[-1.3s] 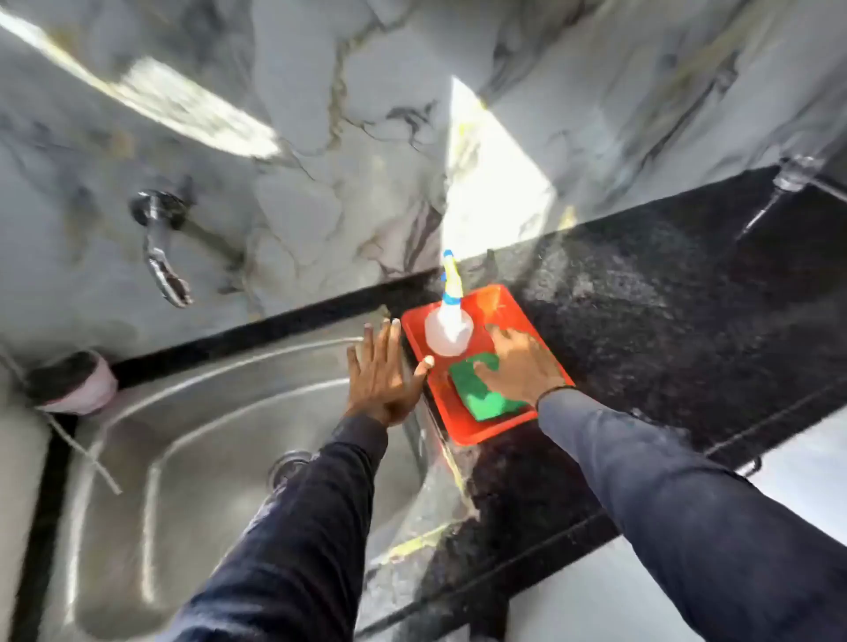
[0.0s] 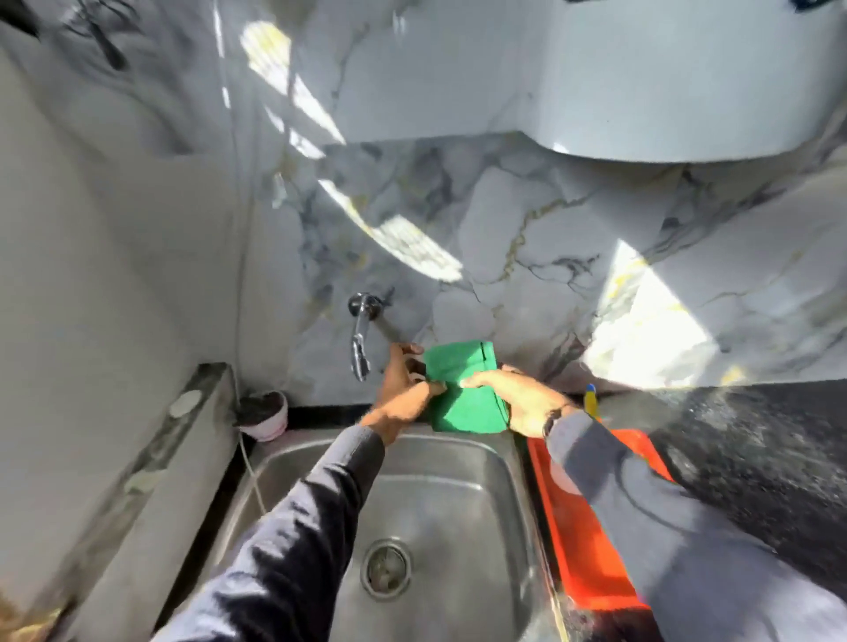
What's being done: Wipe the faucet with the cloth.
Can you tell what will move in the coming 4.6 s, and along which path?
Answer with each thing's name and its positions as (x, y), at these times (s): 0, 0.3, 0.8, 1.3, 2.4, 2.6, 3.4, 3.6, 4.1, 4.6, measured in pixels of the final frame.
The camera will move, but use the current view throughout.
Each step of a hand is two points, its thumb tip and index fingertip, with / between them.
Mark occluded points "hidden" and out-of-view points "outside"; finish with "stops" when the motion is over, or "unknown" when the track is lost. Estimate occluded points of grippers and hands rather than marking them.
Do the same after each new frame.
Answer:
green cloth: (464, 387) (398, 324) (340, 308) (358, 302) (331, 309) (333, 310) (349, 312) (352, 303) (357, 323) (352, 336)
left hand: (436, 392)/(421, 359) (334, 293)/(335, 274) (323, 242)/(336, 209) stops
right hand: (463, 390)/(479, 378) (396, 328)/(421, 300) (379, 314)/(349, 307) (384, 314)/(375, 291) (343, 293)/(348, 309) (342, 301)/(349, 308) (341, 315)/(376, 312) (343, 319)/(374, 311) (347, 325)/(369, 327) (344, 350)/(373, 336)

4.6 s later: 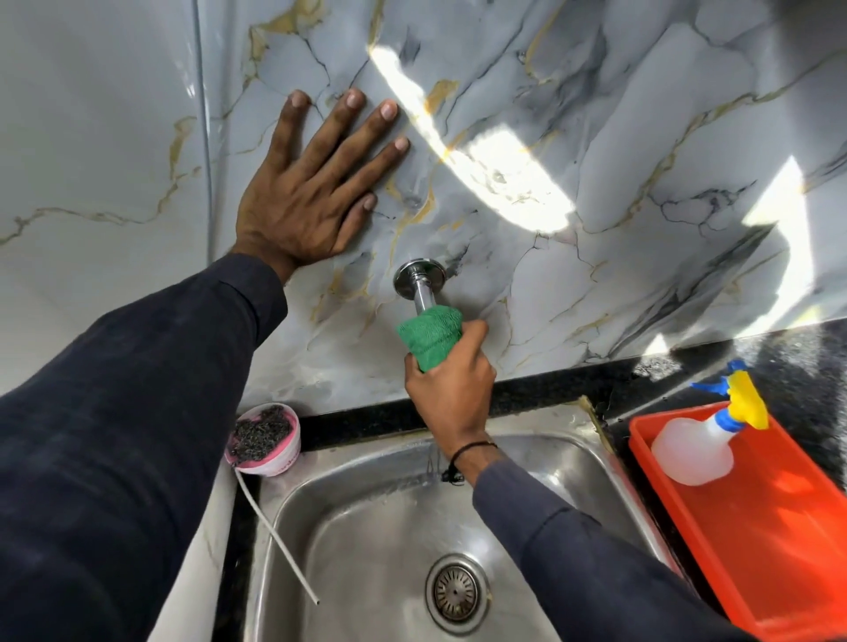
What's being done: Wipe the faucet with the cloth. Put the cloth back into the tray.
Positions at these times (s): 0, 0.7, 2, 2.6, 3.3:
green cloth: (431, 336) (433, 335) (442, 367) (519, 438) (786, 536)
left hand: (363, 186)/(389, 118) (364, 187)/(391, 119) (364, 186)/(394, 118) (532, 467)/(505, 450) (756, 518)/(735, 496)
right hand: (409, 354)/(457, 331) (405, 331)/(421, 330) (411, 384)/(456, 359) (496, 488)/(545, 418) (794, 540)/(763, 498)

